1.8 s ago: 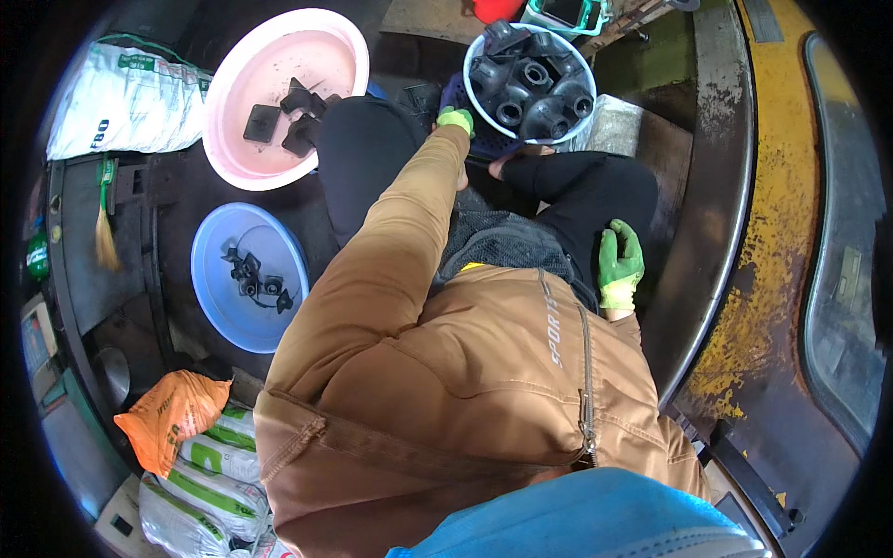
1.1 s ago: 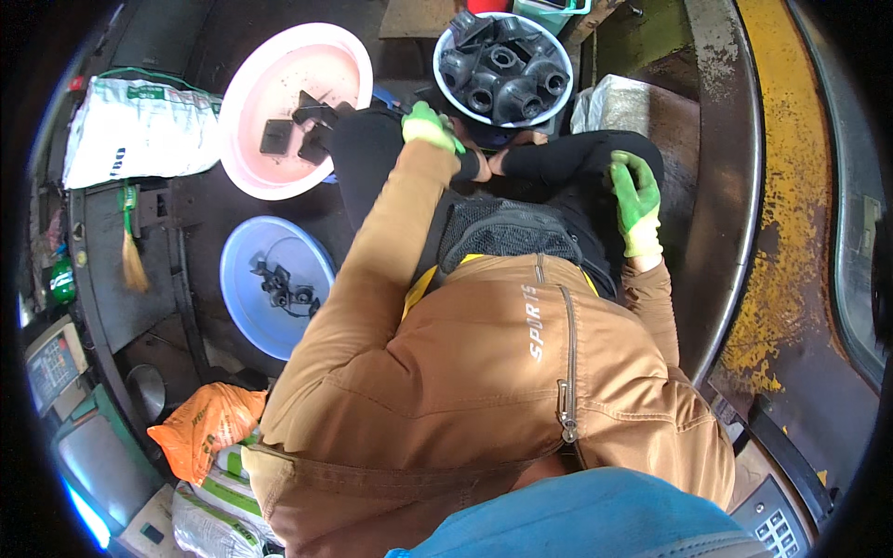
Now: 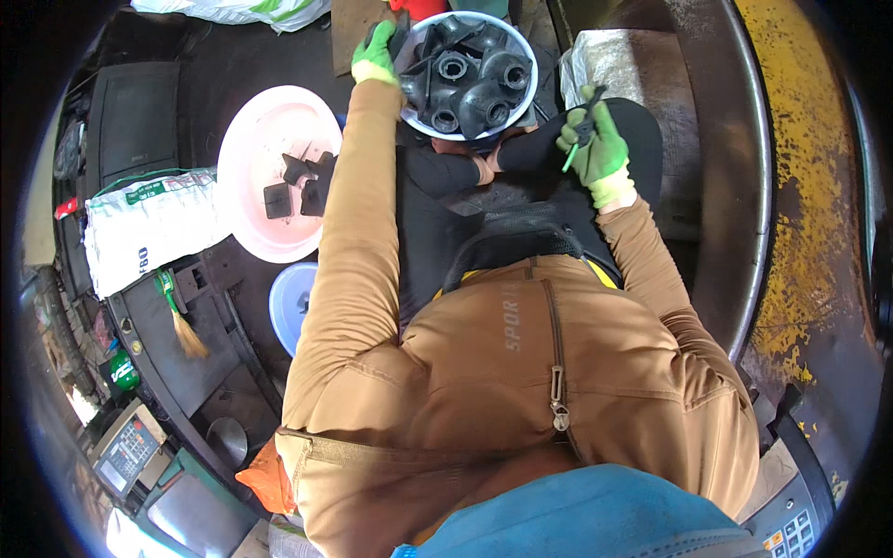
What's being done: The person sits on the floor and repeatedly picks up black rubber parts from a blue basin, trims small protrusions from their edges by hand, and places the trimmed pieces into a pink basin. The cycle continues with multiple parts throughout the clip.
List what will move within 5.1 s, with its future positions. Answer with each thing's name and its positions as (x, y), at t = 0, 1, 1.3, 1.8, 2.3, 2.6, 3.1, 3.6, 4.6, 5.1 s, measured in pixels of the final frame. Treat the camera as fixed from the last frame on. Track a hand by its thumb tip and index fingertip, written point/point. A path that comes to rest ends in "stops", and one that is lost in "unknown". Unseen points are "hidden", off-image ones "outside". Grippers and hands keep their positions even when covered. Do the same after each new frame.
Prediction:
black flanged horn-shaped part: (393, 33) (565, 186) (568, 221) (579, 198) (570, 218) (566, 242) (571, 170) (568, 232) (570, 209) (561, 273)
left hand: (387, 26)/(390, 28) (576, 199)/(576, 141) (572, 242)/(603, 199) (589, 217)/(599, 158) (576, 237)/(607, 191) (571, 269)/(604, 228) (607, 212)/(591, 129) (585, 264)/(605, 218) (589, 234)/(591, 174) (562, 312)/(612, 272)
right hand: (598, 109)/(577, 96) (532, 206)/(521, 152) (556, 241)/(523, 186) (560, 196)/(539, 143) (567, 246)/(531, 182) (587, 205)/(538, 177) (530, 177)/(525, 114) (557, 245)/(527, 187) (532, 223)/(520, 150) (557, 214)/(525, 205)

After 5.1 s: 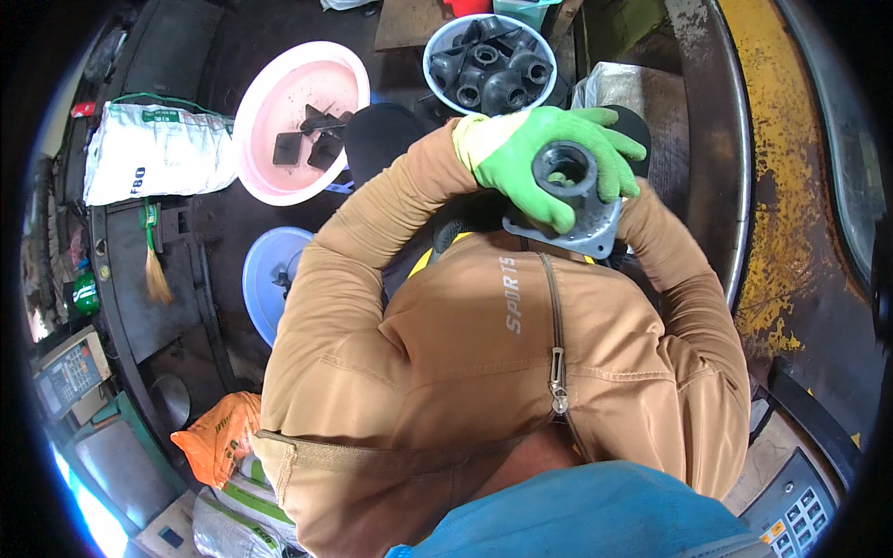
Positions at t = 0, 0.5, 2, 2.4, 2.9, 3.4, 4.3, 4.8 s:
black flanged horn-shaped part: (567, 193) (481, 39) (497, 101) (502, 65) (500, 70) (522, 88) (505, 107) (504, 115)
green and black trimming tool: hidden (601, 119) (539, 105) (532, 103) (570, 152) (571, 71) (544, 103) (529, 109)
left hand: (564, 232)/(611, 196) (446, 19)/(499, 19) (477, 79)/(509, 52) (494, 100)/(472, 17) (502, 111)/(448, 23) (530, 143)/(510, 41) (440, 50)/(516, 48) (433, 65)/(496, 43)
right hand: (560, 172)/(531, 168) (616, 78)/(567, 70) (557, 116)/(542, 89) (538, 110)/(524, 92) (557, 106)/(522, 122) (553, 78)/(533, 61) (561, 112)/(540, 81) (546, 125)/(534, 95)

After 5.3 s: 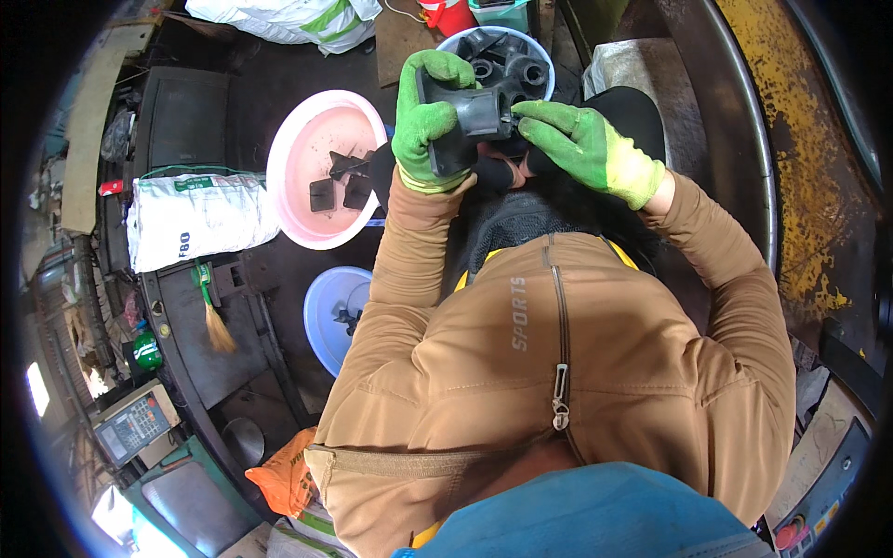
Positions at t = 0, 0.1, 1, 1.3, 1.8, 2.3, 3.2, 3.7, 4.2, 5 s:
black flanged horn-shaped part: (463, 119) (463, 116) (307, 148) (316, 231) (388, 327) (349, 333) hidden hidden hidden hidden
black flanged horn-shaped part: hidden hidden hidden hidden hidden hidden (537, 106) (539, 126) (550, 150) (537, 136)
green and black trimming tool: (516, 121) (514, 120) (593, 75) (584, 111) (606, 120) (594, 140) hidden hidden hidden hidden
left hand: (439, 118)/(446, 67) (441, 121)/(441, 66) (320, 133)/(334, 79) (317, 234)/(317, 219) (408, 321)/(399, 322) (389, 154)/(380, 142) (555, 120)/(524, 70) (555, 141)/(544, 95) (557, 176)/(571, 135) (556, 162)/(555, 104)
right hand: (526, 132)/(514, 116) (523, 129)/(513, 116) (593, 25)/(577, 28) (568, 58)/(556, 70) (590, 85)/(582, 95) (588, 100)/(573, 104) (514, 128)/(511, 91) (543, 166)/(518, 115) (551, 165)/(516, 135) (528, 182)/(504, 113)

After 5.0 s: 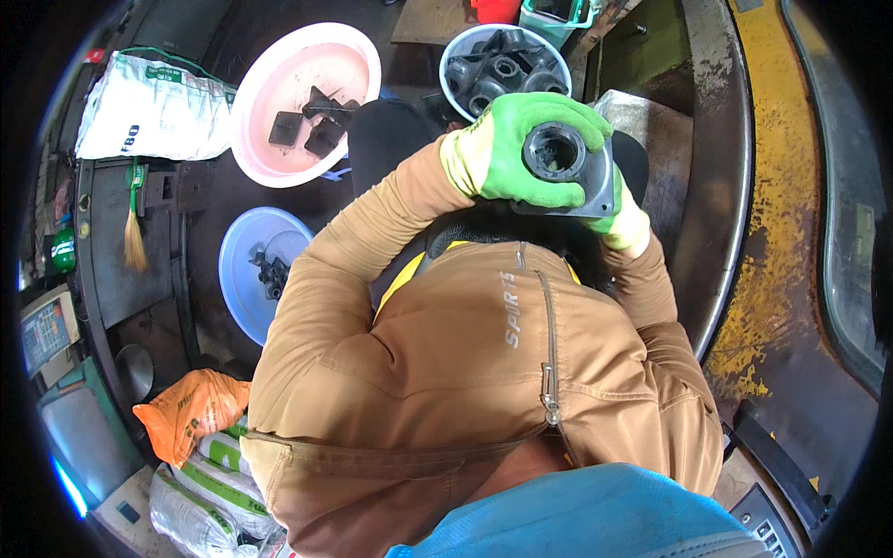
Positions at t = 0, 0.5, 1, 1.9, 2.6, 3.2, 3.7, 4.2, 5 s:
black flanged horn-shaped part: (564, 163) (546, 195) (574, 123) (558, 181) (576, 131) (564, 220) (460, 61) (560, 119) (497, 140)
green and black trimming tool: hidden hidden hidden hidden hidden hidden (594, 167) (602, 167) (551, 131)
left hand: (570, 194)/(596, 144) (534, 233)/(582, 198) (588, 165)/(589, 94) (562, 217)/(584, 177) (596, 164)/(588, 105) (552, 249)/(592, 214) (492, 56)/(512, 35) (511, 92)/(517, 50) (489, 88)/(528, 87)
right hand: (529, 198)/(534, 125) (538, 206)/(517, 158) (544, 126)/(551, 82) (540, 215)/(524, 158) (542, 130)/(546, 89) (548, 239)/(536, 187) (620, 122)/(582, 121) (600, 117)/(574, 90) (573, 141)/(548, 110)

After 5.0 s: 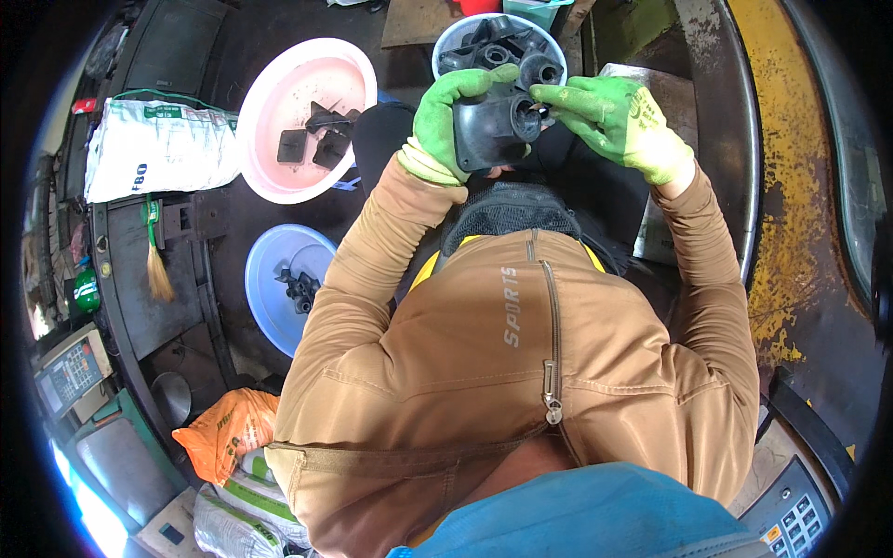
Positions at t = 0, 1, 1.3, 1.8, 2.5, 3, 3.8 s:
black flanged horn-shaped part: (494, 127) (489, 97) (484, 78) (506, 102) (479, 94) (474, 81) (493, 93)
green and black trimming tool: (546, 110) (548, 162) (576, 158) hidden hidden (522, 105) (591, 181)
left hand: (476, 77)/(516, 70) (506, 122)/(475, 35) (488, 104)/(471, 44) (419, 81)/(506, 40) (449, 74)/(494, 43) (465, 114)/(457, 17) (504, 129)/(509, 50)
right hand: (569, 117)/(539, 90) (535, 123)/(516, 112) (550, 98)/(520, 120) (551, 86)/(519, 55) (550, 104)/(531, 71) (534, 121)/(526, 98) (569, 108)/(545, 142)

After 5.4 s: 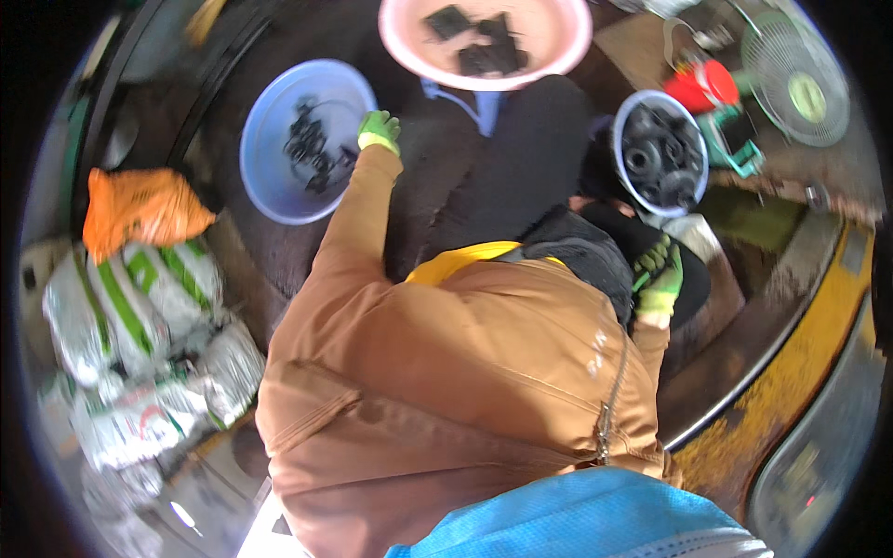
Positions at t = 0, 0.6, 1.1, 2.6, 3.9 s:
black flanged horn-shaped part: hidden hidden (684, 186) (674, 293) (687, 312)
green and black trimming tool: (652, 271) (642, 267) (665, 244) hidden hidden
left hand: (394, 113)/(394, 113) (625, 123)/(646, 108) (669, 189)/(694, 163) (648, 308)/(690, 311) (662, 330)/(699, 328)
right hand: (675, 244)/(667, 240) (673, 251)/(663, 240) (691, 223)/(689, 207) (629, 277)/(660, 234) (649, 300)/(661, 256)

